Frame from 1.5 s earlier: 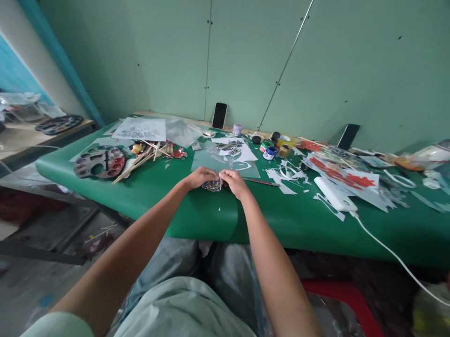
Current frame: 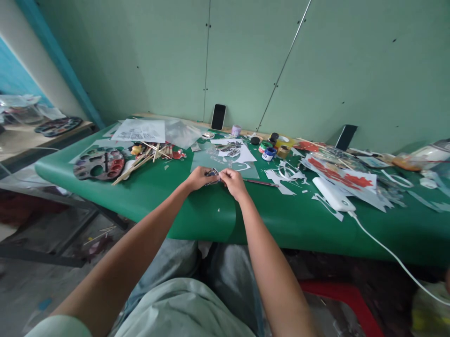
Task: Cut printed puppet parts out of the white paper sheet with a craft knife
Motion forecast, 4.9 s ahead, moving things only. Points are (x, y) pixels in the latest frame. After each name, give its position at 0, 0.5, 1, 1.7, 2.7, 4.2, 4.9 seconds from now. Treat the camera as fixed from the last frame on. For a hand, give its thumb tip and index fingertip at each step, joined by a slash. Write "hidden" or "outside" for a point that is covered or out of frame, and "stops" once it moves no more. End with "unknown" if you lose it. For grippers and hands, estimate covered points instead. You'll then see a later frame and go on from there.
left hand: (221, 177)/(210, 181) (221, 175)/(215, 180) (220, 174)/(215, 179) (220, 176)/(213, 181) (220, 176)/(215, 179) (222, 178)/(211, 179) (209, 163)/(207, 163)

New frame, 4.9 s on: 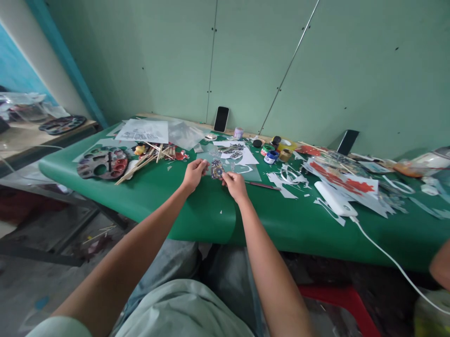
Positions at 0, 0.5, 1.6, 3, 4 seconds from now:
small colorful patterned puppet piece: (217, 169) (244, 166) (228, 166) hidden hidden
translucent plastic sheet: (227, 162) (228, 159) (234, 145) (223, 165) (225, 162)
small white paper piece with black print: hidden hidden hidden (229, 156) (226, 192)
left hand: (212, 164)/(210, 165) (219, 174)/(222, 168) (218, 163)/(219, 154) (228, 169)/(229, 164) (220, 198)/(226, 194)
right hand: (221, 171)/(223, 181) (247, 169)/(249, 171) (231, 171)/(228, 166) (233, 151)/(232, 148) (255, 186)/(253, 182)

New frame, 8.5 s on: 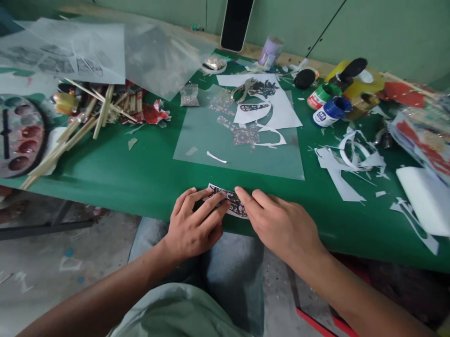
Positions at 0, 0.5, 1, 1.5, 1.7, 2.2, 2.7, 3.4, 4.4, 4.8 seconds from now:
small white paper piece with black print: (229, 201) (231, 202) (232, 202) (232, 202) (233, 202) (233, 202) (233, 204) (239, 207) (244, 212) (243, 212)
left hand: (218, 215)/(228, 204) (217, 215)/(230, 204) (218, 216)/(231, 205) (219, 216)/(234, 206) (223, 216)/(239, 205) (226, 215)/(239, 205) (224, 214)/(239, 206) (236, 215)/(242, 210) (245, 226)/(247, 212) (234, 218)/(251, 207)
right hand: (252, 203)/(238, 189) (259, 205)/(245, 191) (262, 207)/(248, 192) (272, 211)/(256, 196) (277, 213)/(258, 197) (280, 217)/(263, 200) (279, 219)/(264, 202) (278, 213)/(267, 200) (286, 209)/(268, 197) (286, 200)/(273, 195)

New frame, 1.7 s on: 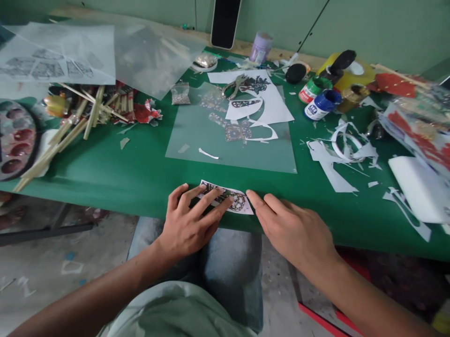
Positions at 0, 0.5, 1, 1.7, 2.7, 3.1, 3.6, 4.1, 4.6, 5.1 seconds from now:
small white paper piece with black print: (225, 198) (226, 198) (226, 200) (231, 203) (236, 207) stops
slim red craft knife: hidden hidden hidden hidden hidden hidden (304, 186) (300, 175) (310, 177) (316, 186)
left hand: (216, 212)/(231, 201) (219, 211)/(231, 200) (217, 210)/(231, 201) (228, 210)/(234, 205) (237, 221)/(239, 207) (227, 214)/(242, 202) (232, 218)/(242, 193) stops
right hand: (268, 206)/(250, 192) (272, 211)/(255, 195) (271, 212)/(256, 196) (269, 207)/(259, 195) (277, 203)/(260, 192) (276, 193)/(264, 189) (249, 183)/(248, 184) (249, 179)/(247, 184) (251, 179)/(251, 186) (254, 181)/(254, 188)

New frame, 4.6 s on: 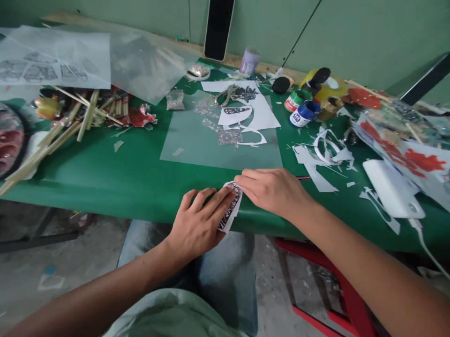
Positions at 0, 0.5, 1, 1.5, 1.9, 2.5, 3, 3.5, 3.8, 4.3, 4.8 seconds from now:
small white paper piece with black print: (229, 207) (228, 206) (228, 207) (230, 206) (233, 208) (234, 207) (234, 207) (244, 209) (244, 209) (245, 209) (248, 208)
slim red craft knife: (295, 178) (301, 186) (305, 197) (309, 205) (309, 197) (310, 202) (314, 207) (315, 201) (316, 203) (320, 215) (320, 209)
left hand: (223, 216)/(235, 195) (223, 216)/(234, 195) (224, 216)/(235, 195) (222, 215)/(235, 195) (227, 219)/(238, 195) (225, 215)/(235, 196) (223, 213)/(235, 196) (237, 215)/(244, 197) (236, 214)/(242, 198) (235, 214)/(243, 199) (237, 216)/(247, 199)
right hand: (242, 181)/(243, 188) (246, 182)/(246, 190) (247, 185)/(247, 193) (249, 188)/(248, 194) (249, 186)/(250, 193) (249, 188)/(253, 194) (252, 189)/(254, 196) (254, 187)/(255, 194) (256, 189)/(257, 197) stops

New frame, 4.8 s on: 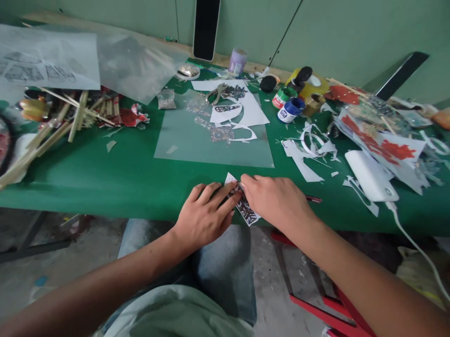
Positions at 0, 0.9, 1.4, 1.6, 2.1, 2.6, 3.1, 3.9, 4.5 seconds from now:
slim red craft knife: (307, 198) (310, 187) (307, 198) (307, 197) (309, 200) (313, 205) (316, 209) (317, 204) (321, 209)
left hand: (232, 209)/(240, 193) (241, 207)/(243, 189) (236, 206)/(240, 189) stops
right hand: (249, 184)/(252, 191) (252, 184)/(254, 189) (248, 183)/(253, 191) (249, 183)/(253, 192) (251, 186)/(252, 192) (255, 188)/(256, 195) (255, 188)/(257, 196) (257, 188)/(258, 195) (260, 190)/(261, 199)

